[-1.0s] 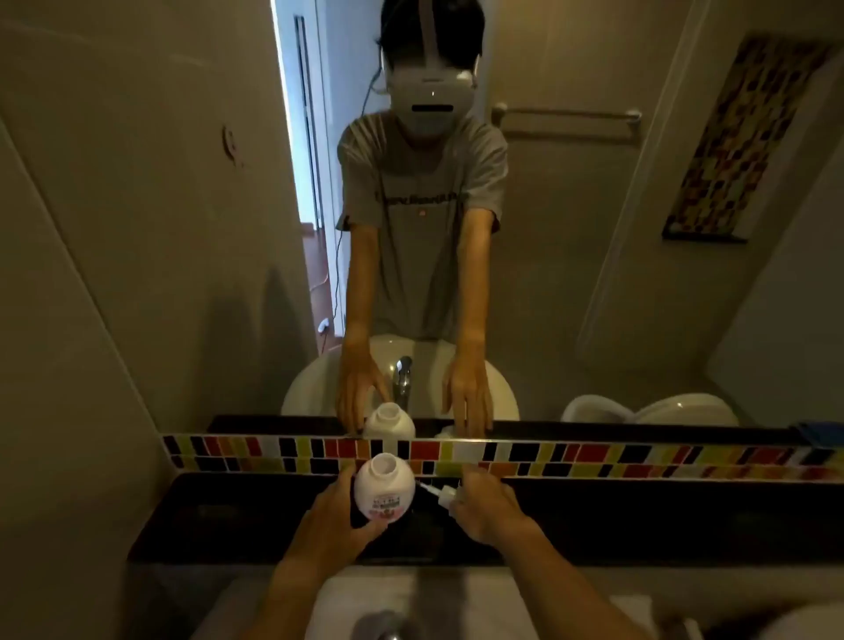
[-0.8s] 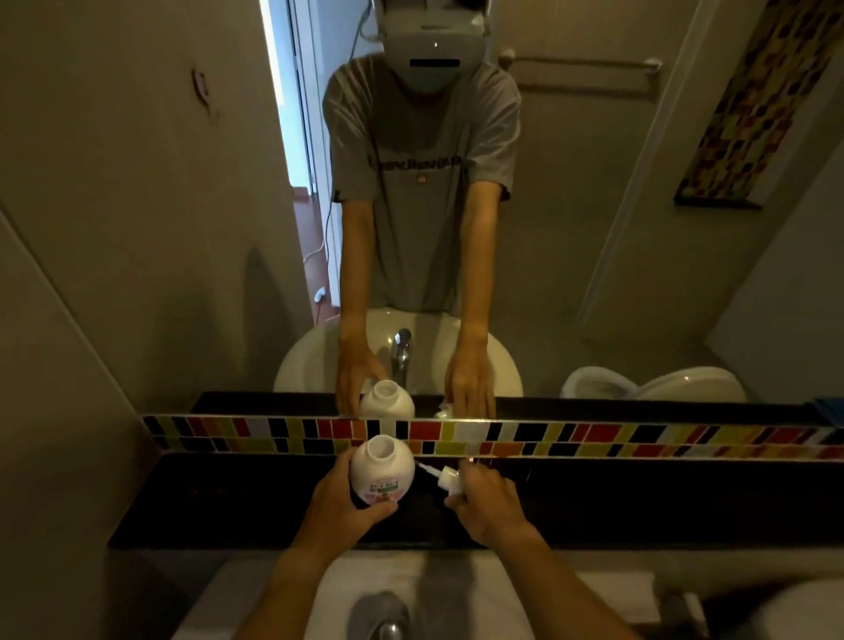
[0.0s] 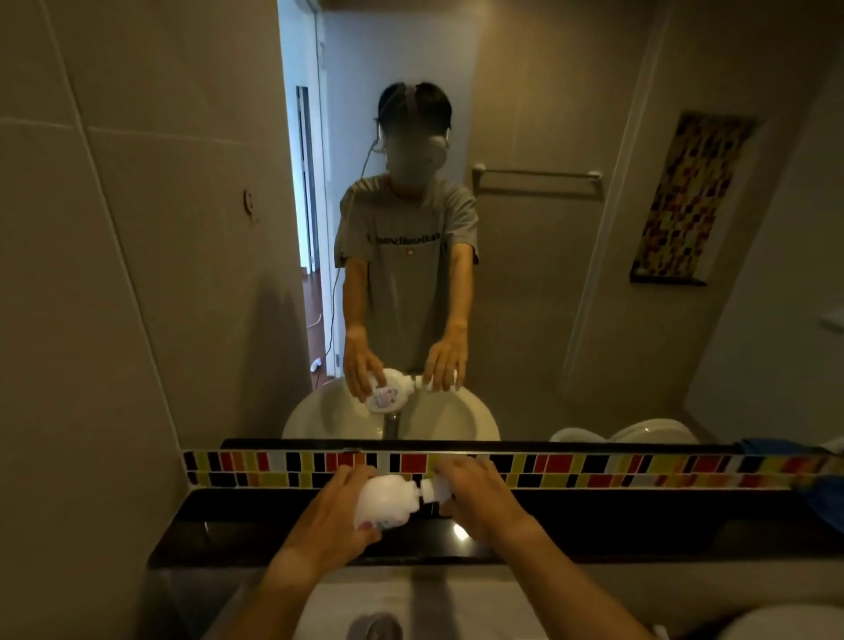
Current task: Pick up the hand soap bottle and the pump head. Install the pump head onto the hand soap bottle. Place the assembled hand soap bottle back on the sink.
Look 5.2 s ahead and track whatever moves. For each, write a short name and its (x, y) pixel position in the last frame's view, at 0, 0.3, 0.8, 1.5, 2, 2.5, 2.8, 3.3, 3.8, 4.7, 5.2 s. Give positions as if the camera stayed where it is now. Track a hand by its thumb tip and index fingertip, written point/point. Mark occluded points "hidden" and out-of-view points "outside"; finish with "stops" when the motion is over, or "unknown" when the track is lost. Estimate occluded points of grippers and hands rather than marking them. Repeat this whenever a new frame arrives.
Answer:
white hand soap bottle: (386, 501) (393, 504) (403, 495) (405, 465) (413, 450) (409, 439) (400, 434) (406, 439) (403, 445) (416, 444) (419, 442)
white soap pump head: (438, 490) (430, 490) (420, 414) (410, 385) (427, 373) (418, 360) (423, 367) (423, 366) (416, 369) (420, 368) (432, 361)
left hand: (387, 529)/(382, 472) (405, 536)/(392, 478) (428, 510)/(397, 470) (428, 477)/(410, 441) (430, 459)/(410, 428) (421, 445)/(409, 422) (427, 448)/(393, 413) (429, 450)/(401, 416) (419, 453)/(404, 427) (431, 450)/(418, 429) (433, 448)/(424, 423)
right hand: (441, 502)/(431, 465) (420, 512)/(414, 462) (398, 442)/(395, 443) (404, 420)/(408, 403) (412, 396)/(412, 391) (412, 391)/(412, 381) (396, 388)/(416, 383) (410, 388)/(417, 378) (414, 384)/(423, 381) (452, 380)/(435, 364) (445, 333)/(414, 342)

